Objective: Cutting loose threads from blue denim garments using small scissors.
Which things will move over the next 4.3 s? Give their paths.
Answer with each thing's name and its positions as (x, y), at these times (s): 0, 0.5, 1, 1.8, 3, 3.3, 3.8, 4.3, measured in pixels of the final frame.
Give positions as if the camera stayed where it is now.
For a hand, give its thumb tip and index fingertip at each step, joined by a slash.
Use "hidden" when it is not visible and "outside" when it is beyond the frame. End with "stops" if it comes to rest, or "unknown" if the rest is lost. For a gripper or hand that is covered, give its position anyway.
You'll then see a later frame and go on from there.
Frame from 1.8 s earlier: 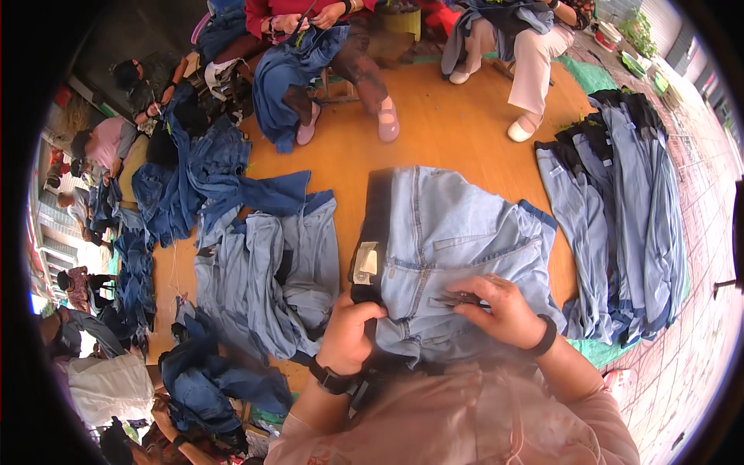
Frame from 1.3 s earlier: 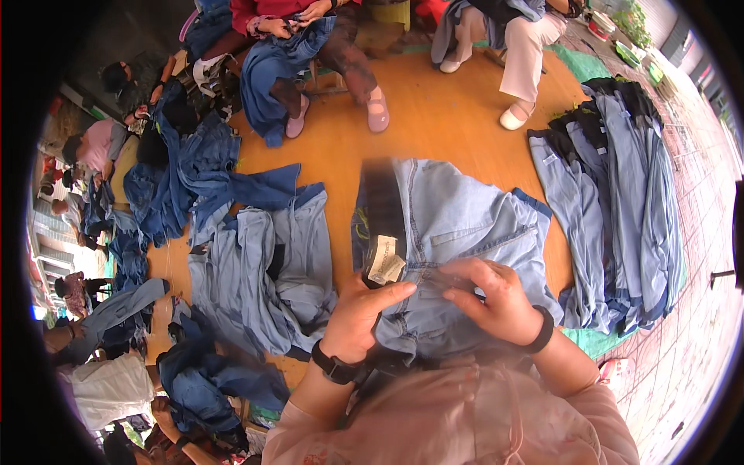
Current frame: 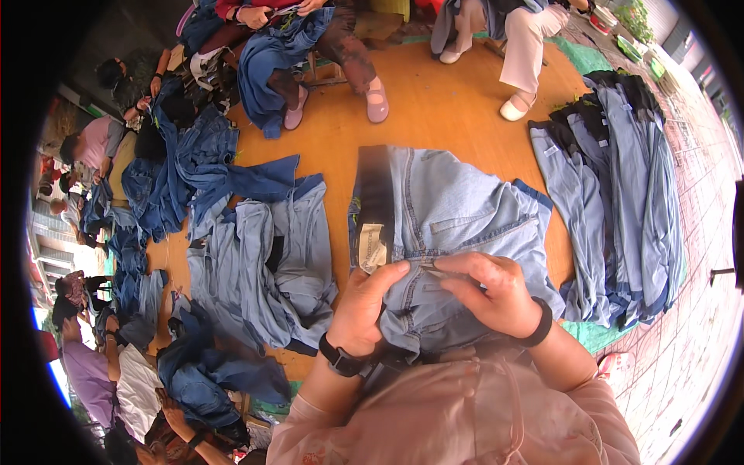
small dark thread scissors: (448, 273) (454, 274) (457, 267) (450, 272) (467, 267) (464, 265) (456, 268) (455, 264)
left hand: (402, 266)/(407, 247) (400, 263)/(420, 257) (400, 264)/(421, 258) (405, 269)/(409, 246) (404, 272)/(408, 247) (403, 272)/(406, 247) (402, 272)/(417, 257) (403, 268)/(422, 255)

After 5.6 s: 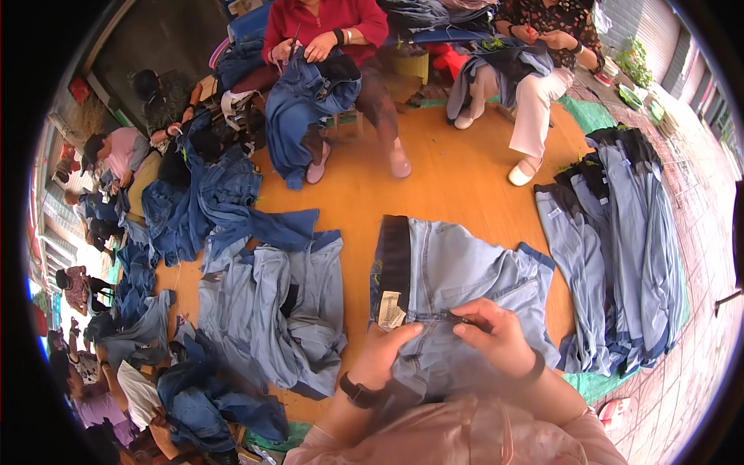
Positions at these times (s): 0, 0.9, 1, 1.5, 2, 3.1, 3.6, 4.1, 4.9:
small dark thread scissors: (463, 321) (459, 295) (453, 288) (430, 286) (429, 287) (442, 315) (445, 319) (439, 322) (431, 325)
left hand: (417, 327)/(422, 313) (374, 277)/(384, 271) (375, 274)/(384, 270) (391, 292)/(397, 278) (395, 297)/(399, 280) (393, 320)/(391, 274) (391, 323)/(392, 279) (368, 314)/(373, 286) (360, 300)/(360, 296)
right hand: (459, 329)/(458, 315) (453, 306)/(451, 289) (442, 296)/(441, 278) (420, 294)/(418, 273) (422, 294)/(418, 277) (432, 324)/(435, 300) (435, 330)/(438, 308) (429, 332)/(430, 312) (424, 334)/(425, 315)

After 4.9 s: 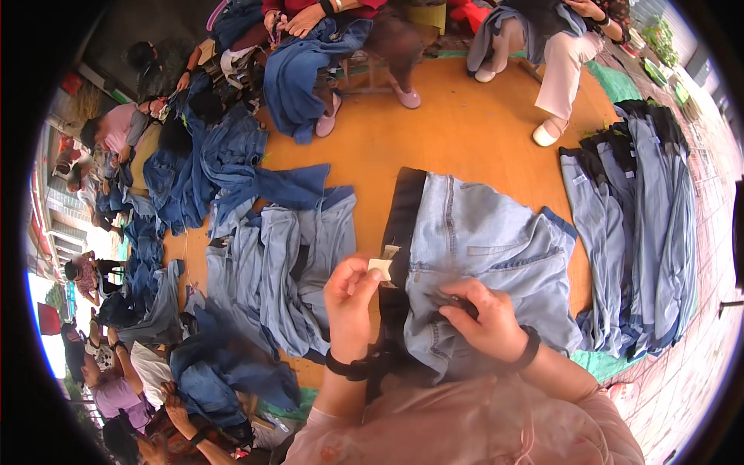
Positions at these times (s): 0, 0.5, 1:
light blue inside-out jeans with black waistband: (471, 270) (481, 276) (488, 279)
small dark thread scissors: (456, 302) (450, 305) (443, 318)
right hand: (447, 312)/(449, 290) (442, 312)/(445, 293) (436, 324)/(440, 306)

